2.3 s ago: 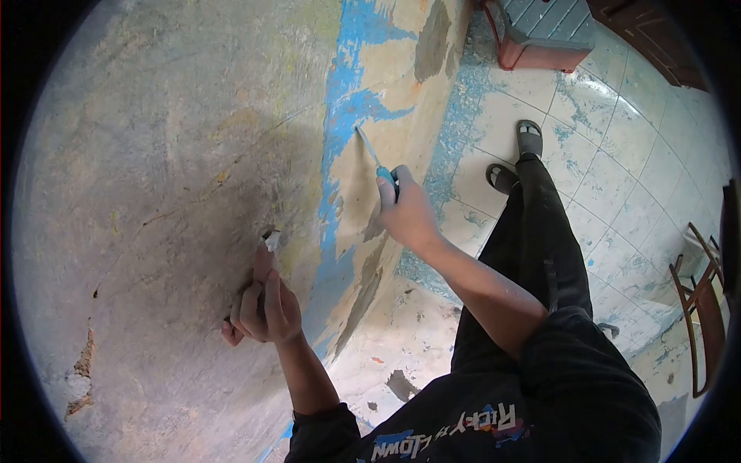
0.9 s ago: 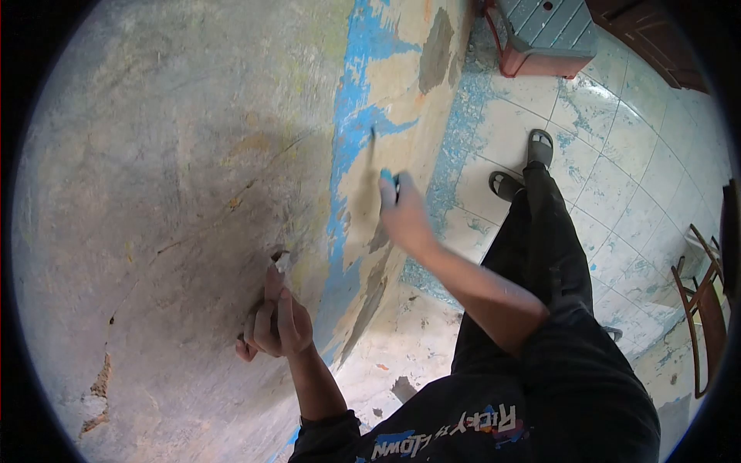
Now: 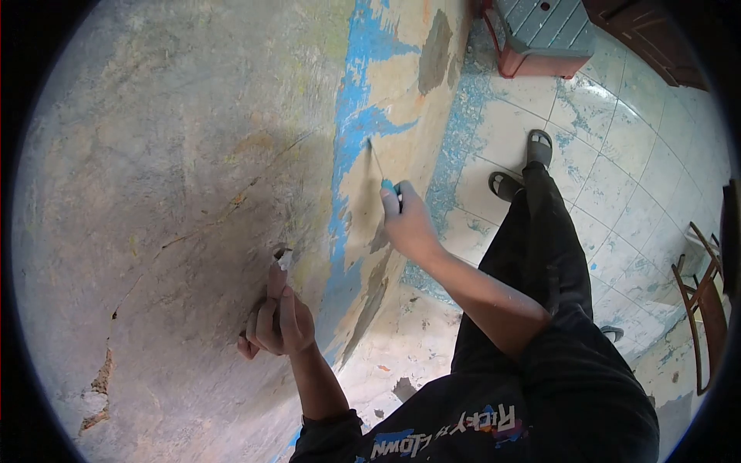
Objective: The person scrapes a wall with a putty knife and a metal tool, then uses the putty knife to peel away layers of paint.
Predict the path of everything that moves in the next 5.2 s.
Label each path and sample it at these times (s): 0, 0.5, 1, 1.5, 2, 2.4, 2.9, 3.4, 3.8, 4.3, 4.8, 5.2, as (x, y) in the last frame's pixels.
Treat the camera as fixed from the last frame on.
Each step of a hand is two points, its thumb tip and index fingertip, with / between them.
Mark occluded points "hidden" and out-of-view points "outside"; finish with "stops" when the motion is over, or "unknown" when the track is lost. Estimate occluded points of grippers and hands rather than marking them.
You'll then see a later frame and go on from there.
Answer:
putty knife with teal handle: (386, 182) (392, 160) (387, 177) (388, 176) (383, 181) (393, 164) (393, 166) (390, 174) (391, 178) (407, 171) (393, 161) (393, 156)
rolled piece of sandpaper: (277, 280) (276, 279) (274, 280) (274, 281) (274, 281) (274, 281) (274, 280) (274, 279) (274, 277) (275, 274) (282, 271) (255, 258)
left hand: (282, 282)/(290, 290) (281, 283)/(289, 291) (282, 281)/(287, 289) (280, 282)/(288, 289) (280, 279)/(288, 290) (279, 280)/(288, 289) (279, 279)/(288, 289) (279, 279)/(288, 286) (280, 281)/(290, 287) (279, 282)/(291, 287) (277, 281)/(295, 288) (257, 271)/(271, 277)
right hand: (383, 194)/(394, 204) (388, 175)/(400, 185) (387, 181)/(396, 194) (390, 177)/(398, 191) (386, 186)/(396, 197) (391, 176)/(397, 192) (392, 170)/(394, 187) (388, 175)/(388, 195) (392, 181)/(390, 201) (409, 180)/(411, 193) (397, 164)/(395, 165) (393, 163)/(391, 166)

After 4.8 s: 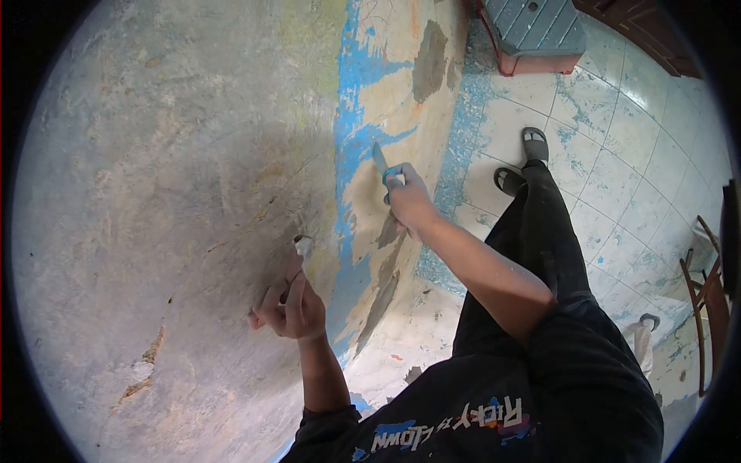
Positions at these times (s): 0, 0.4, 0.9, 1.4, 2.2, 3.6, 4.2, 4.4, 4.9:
putty knife with teal handle: (386, 172) (386, 168) (391, 161) (387, 165) (393, 159) (381, 171) (384, 169) (397, 158) (398, 164)
rolled piece of sandpaper: (295, 265) (275, 256) (282, 252) (287, 251) (286, 251) (287, 250) stops
left hand: (292, 273)/(305, 278) (276, 265)/(287, 270) (284, 259)/(292, 264) (287, 261)/(297, 267) stops
right hand: (388, 175)/(387, 176) (385, 174)/(385, 176) (391, 165)/(391, 168) (387, 170)/(387, 172) (394, 163)/(394, 165) (382, 175)/(381, 180) (385, 174)/(384, 178) (397, 160)/(396, 163) (400, 168)/(399, 170)

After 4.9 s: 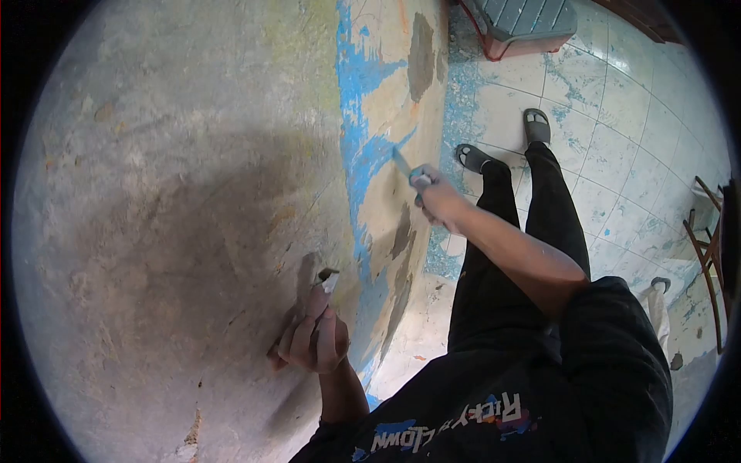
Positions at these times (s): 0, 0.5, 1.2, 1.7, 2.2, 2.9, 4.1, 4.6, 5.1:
putty knife with teal handle: (410, 175) (413, 167) (411, 173) (407, 195) (401, 206) (405, 180) (411, 171) (410, 175) (413, 154)
rolled piece of sandpaper: (320, 299) (322, 308) (310, 311) (303, 325) (312, 324) (320, 321) (321, 318) stops
left hand: (319, 308)/(328, 313) (325, 317)/(332, 323) (311, 318)/(322, 322) (301, 331)/(315, 337) (310, 337)/(324, 336) (317, 330)/(332, 333) (321, 325)/(333, 330) stops
right hand: (413, 179)/(412, 181) (415, 168)/(413, 171) (411, 179)/(410, 179) (409, 205)/(408, 199) (405, 213)/(403, 200) (407, 188)/(408, 179) (415, 184)/(413, 174) (412, 186)/(412, 177) (415, 165)/(414, 157)

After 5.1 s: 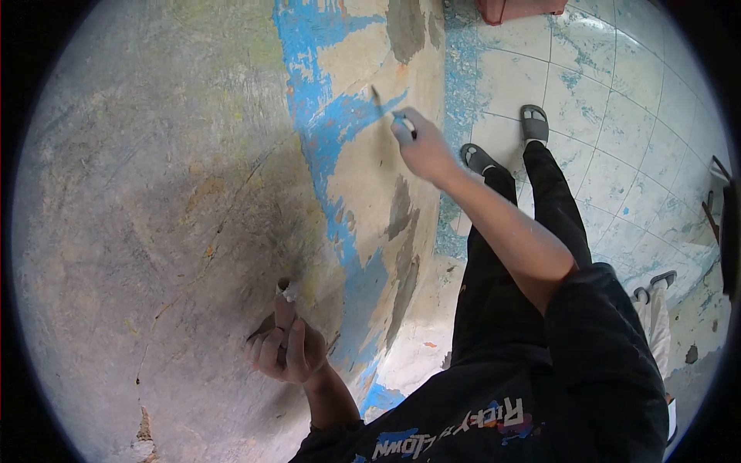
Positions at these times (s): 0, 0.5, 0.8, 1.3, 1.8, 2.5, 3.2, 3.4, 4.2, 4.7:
putty knife with teal handle: (395, 115) (396, 112) (396, 109) (397, 127) (402, 93) (403, 91) (401, 109) (400, 130) (400, 111) (402, 117)
rolled piece of sandpaper: (285, 308) (286, 306) (286, 306) (286, 301) (285, 305) (286, 305) (284, 294) (280, 294) (276, 308) (277, 317)
left hand: (288, 318)/(296, 324) (292, 315)/(301, 319) (293, 316)/(302, 320) (287, 312)/(295, 314) (287, 315)/(295, 319) (284, 311)/(295, 319) (286, 302)/(293, 303) (284, 306)/(294, 303) (279, 314)/(285, 321) (279, 317)/(290, 327)
right hand: (398, 127)/(397, 119) (398, 124)/(400, 120) (397, 119)/(400, 115) (397, 138)/(399, 128) (403, 111)/(402, 103) (404, 104)/(404, 94) (407, 122)/(404, 108) (407, 140)/(405, 125) (401, 125)/(402, 120) (403, 127)/(403, 118)

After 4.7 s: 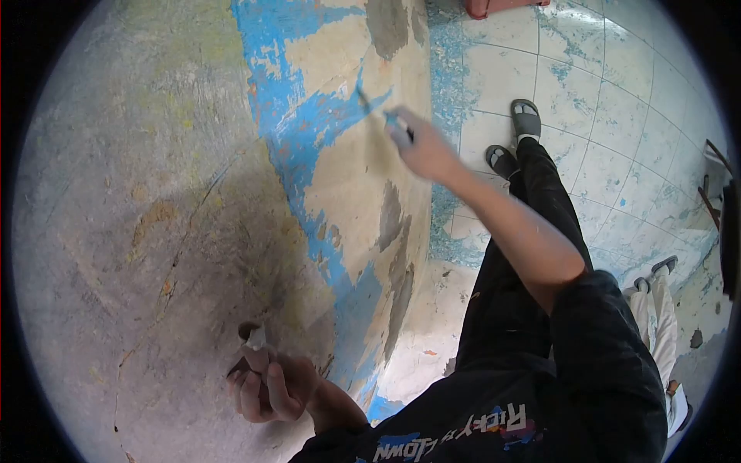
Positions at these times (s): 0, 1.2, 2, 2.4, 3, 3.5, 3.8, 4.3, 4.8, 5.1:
putty knife with teal handle: (387, 116) (388, 108) (389, 90) (393, 84) (390, 112) (393, 96) (394, 88) (396, 120) (396, 120) (393, 131)
right hand: (389, 127)/(389, 117) (389, 124)/(390, 112) (390, 110)/(390, 99) (395, 99)/(391, 87) (395, 130)/(392, 116) (395, 108)/(394, 97) (395, 102)/(396, 94) (401, 132)/(398, 119) (399, 129)/(399, 119) (397, 139)/(396, 129)

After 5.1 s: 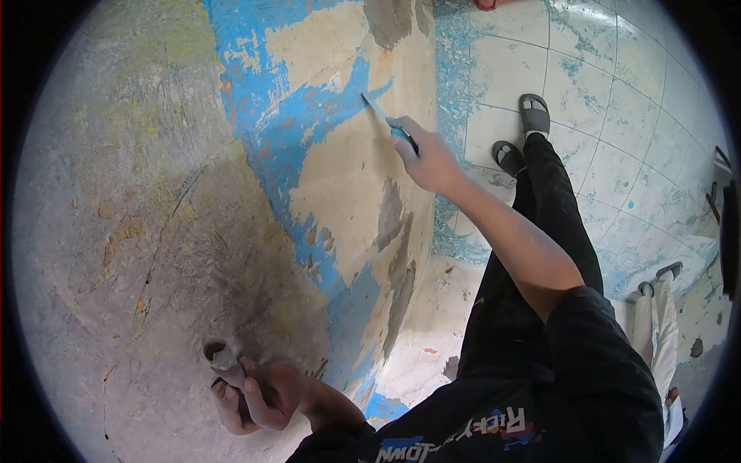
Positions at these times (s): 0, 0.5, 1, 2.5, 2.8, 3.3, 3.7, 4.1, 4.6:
putty knife with teal handle: (391, 126) (393, 91) (395, 82) (401, 94) (398, 81) (403, 123) (401, 89) (401, 87) (404, 104)
right hand: (396, 135)/(395, 123) (394, 109)/(396, 100) (396, 96)/(398, 88) (402, 109)/(402, 100) (400, 94)/(400, 87) (409, 133)/(407, 122) (402, 108)/(402, 97) (404, 100)/(403, 90) (408, 111)/(408, 104)

